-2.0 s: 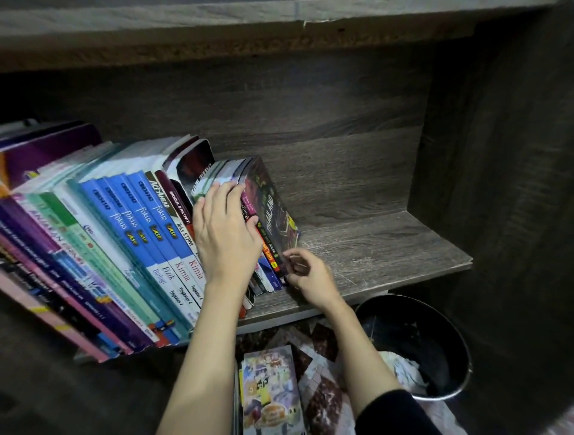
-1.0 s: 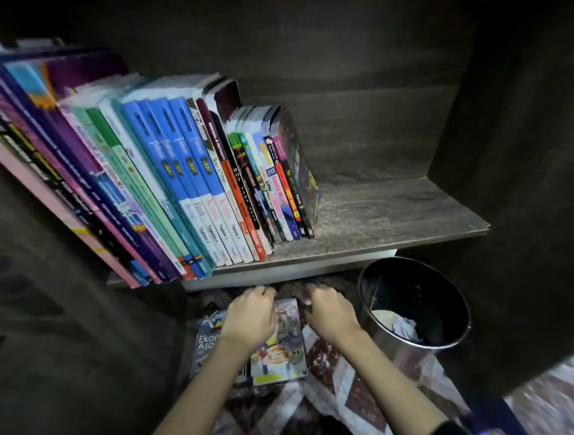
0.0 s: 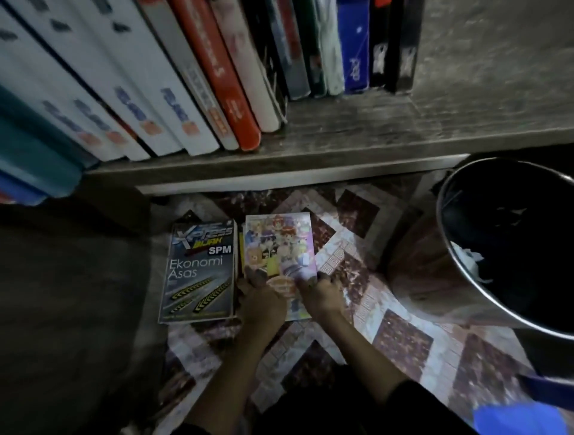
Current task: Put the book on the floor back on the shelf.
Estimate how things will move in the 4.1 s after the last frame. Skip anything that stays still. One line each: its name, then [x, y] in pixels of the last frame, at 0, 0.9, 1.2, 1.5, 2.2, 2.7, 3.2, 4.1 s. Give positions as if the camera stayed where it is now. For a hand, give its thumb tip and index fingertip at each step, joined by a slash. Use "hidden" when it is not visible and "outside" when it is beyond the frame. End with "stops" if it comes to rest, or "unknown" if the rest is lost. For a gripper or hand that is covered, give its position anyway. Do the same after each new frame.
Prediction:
pink and lilac cartoon comic book: [279, 262] [300, 275] [305, 275] [358, 318] outside outside outside hidden
yellow and black Cerita Hantu book: hidden [291, 326] [287, 340] [310, 422] outside outside outside outside
left hand: [272, 287]/[242, 265] [282, 253]/[268, 261] [299, 259]/[280, 263] [371, 319]/[299, 309] unknown
right hand: [297, 275]/[318, 275] [336, 243]/[300, 264] [336, 255]/[313, 255] [415, 317]/[386, 295] unknown

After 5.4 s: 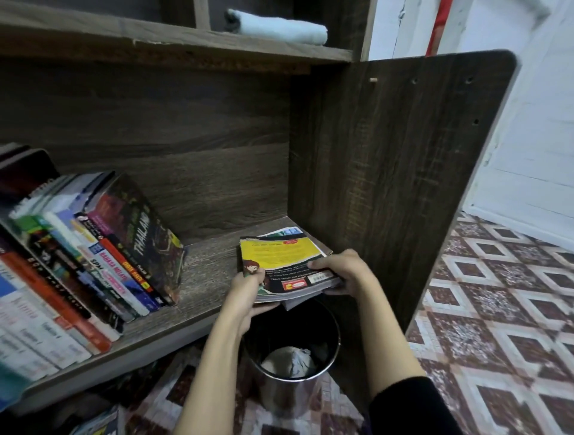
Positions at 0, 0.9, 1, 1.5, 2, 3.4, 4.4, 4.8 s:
yellow and black Cerita Hantu book: [285, 265] [168, 201] [148, 205] [112, 232] [134, 239] [137, 255] stops
comic book with yellow front and alpaca picture on the back: [285, 233] [285, 233] [285, 233] [285, 233] [285, 233] [290, 263] [218, 202] [138, 222]
left hand: [264, 273]/[269, 270] [189, 172]/[144, 118] [184, 189]/[139, 120] [136, 235]/[93, 174] [136, 239]/[102, 188] [282, 282]/[268, 289] [158, 189]/[135, 166] [137, 217]/[104, 168]
right hand: [305, 267]/[323, 263] [190, 242]/[200, 205] [168, 249]/[177, 216] [151, 289]/[146, 261] [175, 308]/[164, 276] [318, 274]/[334, 276] [233, 250]/[229, 215] [171, 286]/[153, 252]

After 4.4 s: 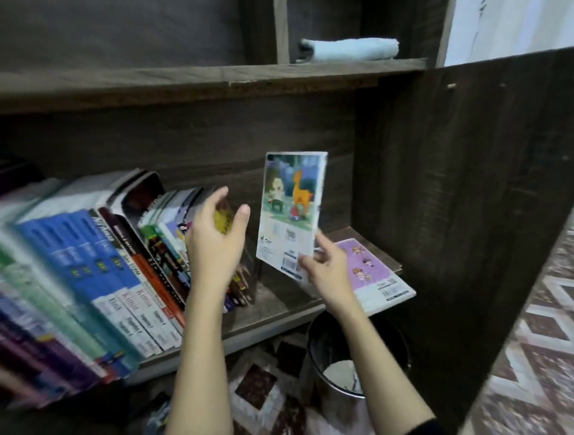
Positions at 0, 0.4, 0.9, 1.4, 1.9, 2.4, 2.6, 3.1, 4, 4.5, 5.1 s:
pink and lilac cartoon comic book: [372, 274] [372, 274] [372, 274] [372, 274] [372, 274] [360, 276] [365, 287] [330, 225] [236, 249] [240, 238] [240, 240]
comic book with yellow front and alpaca picture on the back: [291, 215] [225, 232] [231, 242] [233, 237] stops
left hand: [242, 204]/[224, 184] [224, 227]/[200, 187] [222, 237]/[206, 203] [222, 236]/[205, 208] [286, 272]/[284, 258] [346, 305]/[349, 308] [336, 314]/[340, 309] [278, 240]/[271, 224] [237, 245]/[218, 196] [233, 234]/[213, 199] [229, 294]/[231, 272]
right hand: [302, 260]/[299, 226] [246, 289]/[233, 257] [263, 299]/[251, 279] [264, 298]/[253, 267] [347, 277]/[350, 268] [386, 295]/[396, 298] [383, 307]/[384, 309] [334, 267]/[342, 233] [265, 307]/[251, 275] [265, 290]/[257, 263] [263, 306]/[264, 297]

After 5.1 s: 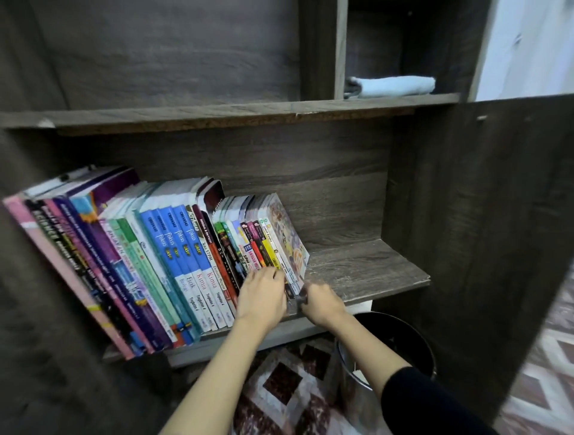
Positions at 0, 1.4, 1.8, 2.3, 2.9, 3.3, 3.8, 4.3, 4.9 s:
grey Ekonomi Asas book: [214, 402] [214, 402] [210, 417] [231, 419] [316, 392] [391, 344] [372, 281] [374, 282] hidden
thick purple novel: hidden hidden outside outside outside [366, 395] [380, 325] [377, 325] [394, 281]
left hand: [279, 284]/[279, 267] outside [199, 425]/outside [228, 420]/[223, 432] [303, 383]/[299, 386] [372, 339]/[364, 349] [366, 288]/[365, 296] [355, 288]/[364, 297] [361, 282]/[370, 281]
right hand: [303, 300]/[304, 293] outside [223, 423]/outside [247, 388]/[244, 409] [338, 357]/[339, 368] [408, 304]/[410, 315] [388, 285]/[388, 302] [379, 345]/[386, 289] [406, 298]/[408, 297]

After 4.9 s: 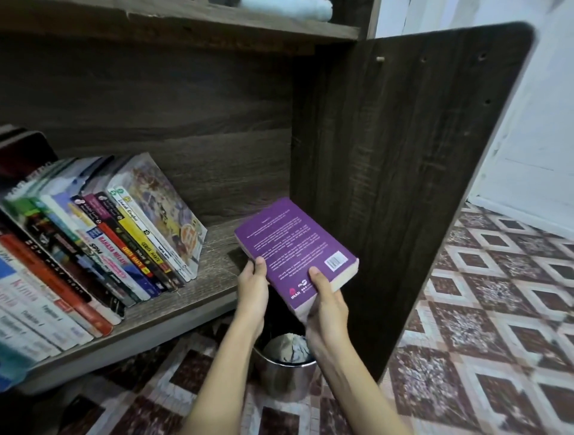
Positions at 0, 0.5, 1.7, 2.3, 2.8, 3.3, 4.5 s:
grey Ekonomi Asas book: hidden hidden [259, 258] [259, 258] [259, 258] [259, 258] [281, 255]
thick purple novel: [296, 251] [284, 244] [207, 199] [140, 219] [157, 214] [166, 209] [165, 224]
left hand: [261, 257]/[272, 254] [270, 266]/[280, 260] [200, 223]/[195, 210] [180, 222]/[151, 171] [176, 213]/[146, 164] [171, 210]/[142, 167] [268, 274]/[272, 282]
right hand: [306, 270]/[310, 267] [287, 254]/[289, 264] [254, 227]/[255, 209] [176, 274]/[189, 228] [196, 266]/[203, 240] [199, 254]/[208, 230] [310, 274]/[312, 277]

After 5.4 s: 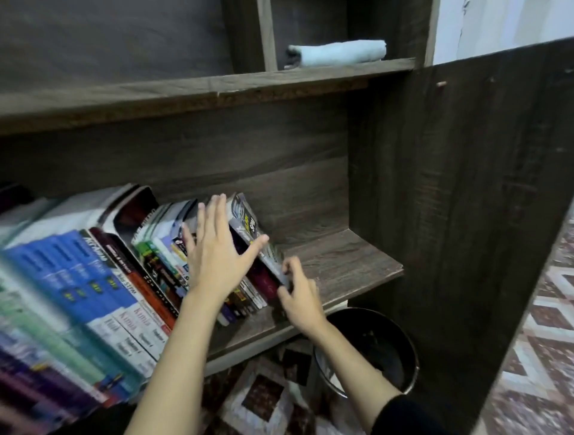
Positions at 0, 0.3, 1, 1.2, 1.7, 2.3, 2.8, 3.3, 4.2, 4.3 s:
pink and lilac cartoon comic book: [254, 291] [254, 291] [254, 291] [254, 291] [254, 291] [254, 291] [229, 253] [260, 242] [355, 212] [371, 213]
comic book with yellow front and alpaca picture on the back: [249, 293] [249, 293] [249, 293] [249, 293] [249, 293] [249, 293] [227, 258] [254, 240] [341, 207] [354, 207]
grey Ekonomi Asas book: [260, 242] [255, 243] [258, 240] [257, 240] [256, 240] [258, 240] [262, 239] [279, 230] [372, 214] [386, 214]
thick purple novel: [258, 274] [258, 274] [258, 274] [258, 274] [231, 252] [234, 252] [241, 247] [268, 235] [367, 211] [381, 212]
left hand: [267, 231]/[219, 191] [264, 244]/[231, 202] [258, 237]/[235, 214] [256, 239]/[235, 206] [225, 250]/[190, 209] [228, 243]/[193, 213] [235, 243]/[195, 205] [262, 235]/[225, 187] [363, 233]/[336, 197] [376, 232]/[342, 197]
right hand: [282, 288]/[279, 270] [275, 292]/[267, 265] [284, 278]/[274, 261] [282, 281]/[276, 260] [257, 298]/[275, 249] [256, 297]/[275, 250] [251, 293]/[276, 249] [258, 289]/[286, 247] [341, 263]/[359, 227] [349, 263]/[369, 227]

